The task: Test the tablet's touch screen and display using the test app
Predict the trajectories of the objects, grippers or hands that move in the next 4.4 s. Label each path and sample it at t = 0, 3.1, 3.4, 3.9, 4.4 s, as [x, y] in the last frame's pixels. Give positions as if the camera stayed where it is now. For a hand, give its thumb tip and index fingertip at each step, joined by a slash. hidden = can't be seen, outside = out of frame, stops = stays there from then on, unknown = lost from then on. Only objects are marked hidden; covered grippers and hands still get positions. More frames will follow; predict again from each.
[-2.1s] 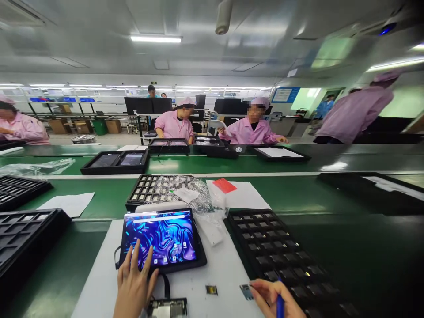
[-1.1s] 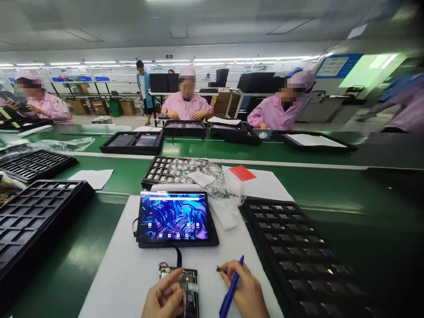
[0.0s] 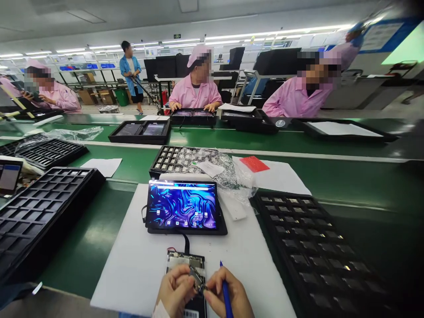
blue pen: [226, 294] hidden [242, 295] [237, 295] [236, 299]
silver SIM card tray: [197, 280] [214, 294] [214, 261] [213, 256] [213, 255]
left hand: [191, 276]/[190, 272] [202, 305]/[213, 299] [188, 269]/[198, 261] [189, 267]/[199, 259] [194, 271]/[202, 265]

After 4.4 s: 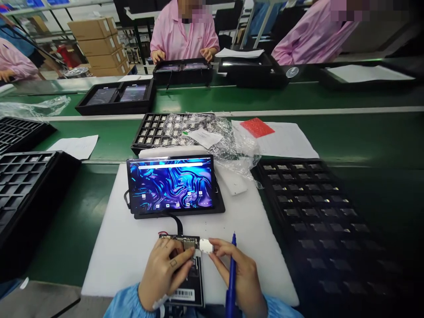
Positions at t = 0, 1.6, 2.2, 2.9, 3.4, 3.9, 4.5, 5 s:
blue pen: [232, 278] hidden [212, 213] [221, 211] [232, 204] [230, 203] [226, 206] [234, 204]
silver SIM card tray: [206, 246] [199, 261] hidden hidden hidden hidden hidden hidden
left hand: [187, 256]/[195, 248] [136, 186]/[143, 180] [143, 183]/[123, 169] [131, 184]/[120, 174] [135, 181]/[118, 168] [134, 186]/[137, 172] [145, 190]/[152, 178] [120, 181]/[114, 171]

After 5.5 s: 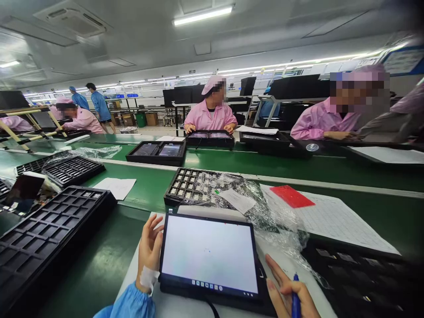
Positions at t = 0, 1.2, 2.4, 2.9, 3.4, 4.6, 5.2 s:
blue pen: hidden [286, 311] [228, 312] [245, 309] [263, 305] [273, 305] [259, 303]
left hand: [159, 229]/[154, 216] [178, 240]/[160, 215] [163, 231]/[153, 215] [164, 233]/[155, 216] [169, 236]/[156, 216] [164, 233]/[155, 215] [195, 267]/[203, 249]

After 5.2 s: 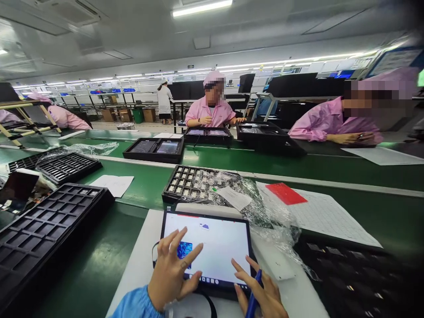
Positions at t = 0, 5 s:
left hand: [193, 263]/[201, 246] [161, 239]/[169, 227]

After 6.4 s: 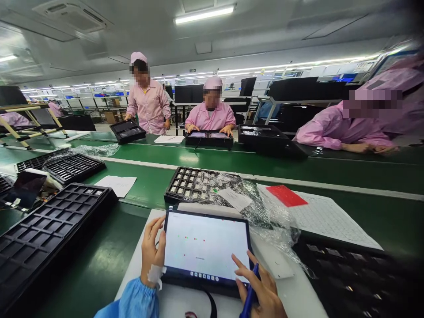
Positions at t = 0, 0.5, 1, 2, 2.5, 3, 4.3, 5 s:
blue pen: [250, 294] [250, 296] [269, 296] [280, 299] [277, 300] [277, 300] [277, 301] [298, 304]
left hand: [161, 230]/[165, 220] [165, 232]/[163, 217] [172, 236]/[163, 215] [176, 241]/[159, 212] [176, 253]/[168, 215] [177, 254]/[170, 217] [165, 232]/[159, 212] [176, 251]/[169, 217]
right hand: [241, 279]/[234, 277] [241, 280]/[234, 277] [253, 276]/[249, 271] [263, 274]/[261, 274] [260, 274]/[259, 273] [259, 274]/[258, 273] [257, 275]/[260, 273] [271, 278]/[287, 297]

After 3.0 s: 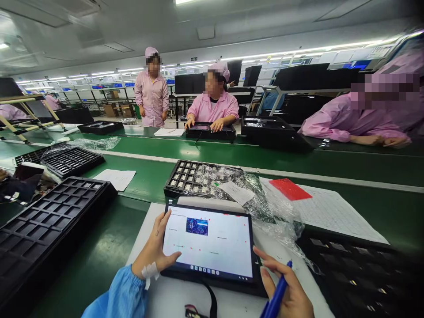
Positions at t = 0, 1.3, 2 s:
blue pen: [278, 294] [278, 295] [301, 299]
left hand: [176, 248]/[169, 212] [165, 226]/[158, 206] [175, 245]/[168, 211]
right hand: [260, 268]/[259, 267] [258, 269]/[261, 267] [273, 273]/[289, 292]

